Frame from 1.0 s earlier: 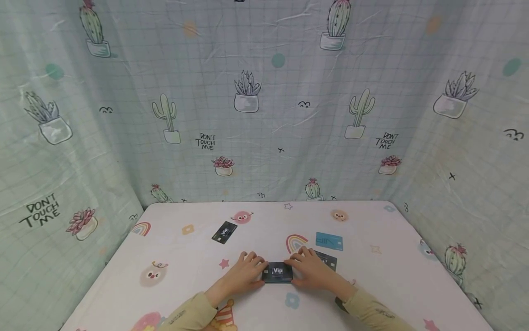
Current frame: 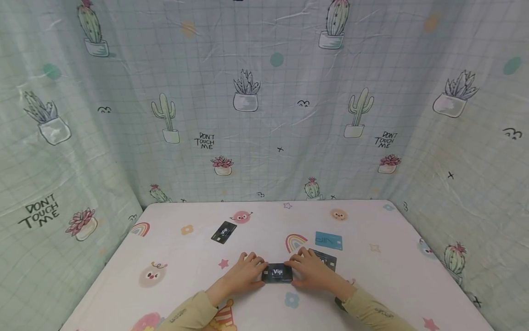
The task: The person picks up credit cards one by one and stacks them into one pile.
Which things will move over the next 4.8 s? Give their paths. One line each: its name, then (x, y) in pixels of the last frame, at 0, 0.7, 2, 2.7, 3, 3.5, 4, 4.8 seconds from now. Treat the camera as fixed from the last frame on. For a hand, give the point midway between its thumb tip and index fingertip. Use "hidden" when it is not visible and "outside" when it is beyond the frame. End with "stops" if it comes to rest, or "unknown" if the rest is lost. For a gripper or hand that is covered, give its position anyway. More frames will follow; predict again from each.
right hand: (286, 275) (286, 275) (285, 274) (278, 263) (271, 258) (260, 253) (251, 244) (237, 231)

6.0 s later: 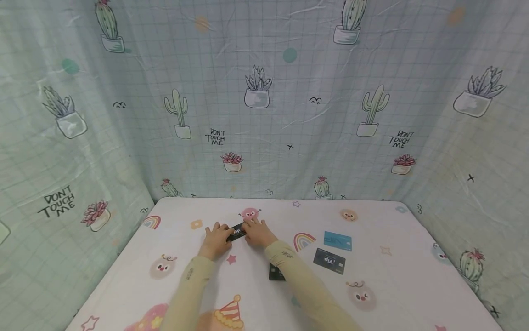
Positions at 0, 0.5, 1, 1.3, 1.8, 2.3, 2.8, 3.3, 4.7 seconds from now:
black VIP card: (236, 232) (237, 234) (237, 235) (237, 234) (238, 234) (238, 234) (238, 234) (238, 234) (249, 241)
left hand: (229, 237) (232, 237) (231, 235) (231, 236) (231, 235) (231, 235) (231, 235) (231, 235) (242, 242)
right hand: (242, 233) (240, 233) (240, 233) (240, 232) (241, 232) (242, 233) (242, 234) (242, 233) (252, 240)

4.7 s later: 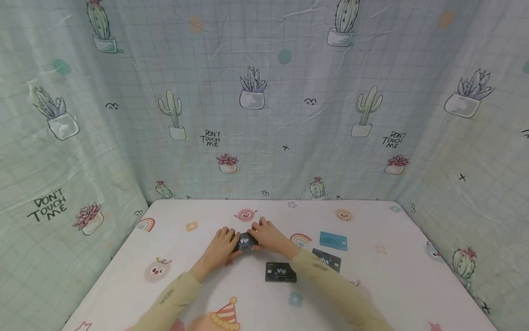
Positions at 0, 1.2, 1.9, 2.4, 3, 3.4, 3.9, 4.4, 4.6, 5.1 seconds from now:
black VIP card: (245, 242) (264, 253) (271, 262) (275, 266) (280, 268) (282, 269) stops
left hand: (238, 244) (256, 255) (263, 264) (266, 269) (270, 271) (271, 271) stops
right hand: (248, 242) (266, 253) (274, 261) (279, 266) (285, 268) (288, 269) (290, 272) stops

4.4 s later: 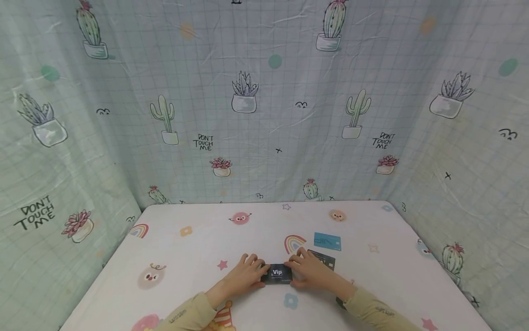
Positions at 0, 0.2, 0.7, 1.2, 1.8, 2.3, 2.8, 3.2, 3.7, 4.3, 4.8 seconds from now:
left hand: (266, 277) (266, 277) (265, 278) (265, 277) (265, 277) (266, 277) (267, 277) (272, 276) (283, 273) (296, 265) (305, 263)
right hand: (285, 275) (285, 276) (285, 276) (284, 277) (284, 277) (285, 277) (291, 274) (296, 275) (306, 274) (319, 274) (327, 273)

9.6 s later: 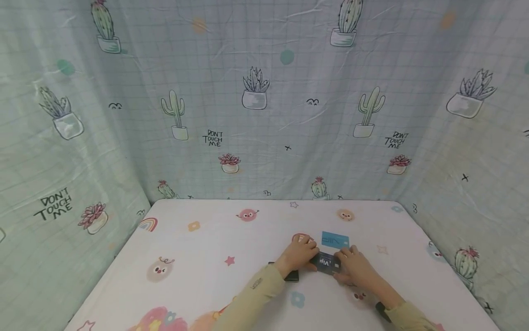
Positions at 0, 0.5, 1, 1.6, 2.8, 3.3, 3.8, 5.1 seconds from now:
dark gray VIP card: (326, 263) (324, 264) (320, 265) (314, 268) (297, 270) (291, 270) (287, 271) (284, 272)
left hand: (316, 262) (314, 263) (310, 265) (305, 269) (285, 272) (279, 271) (273, 273) (270, 274)
right hand: (333, 267) (331, 267) (326, 267) (320, 271) (307, 273) (301, 273) (297, 273) (294, 274)

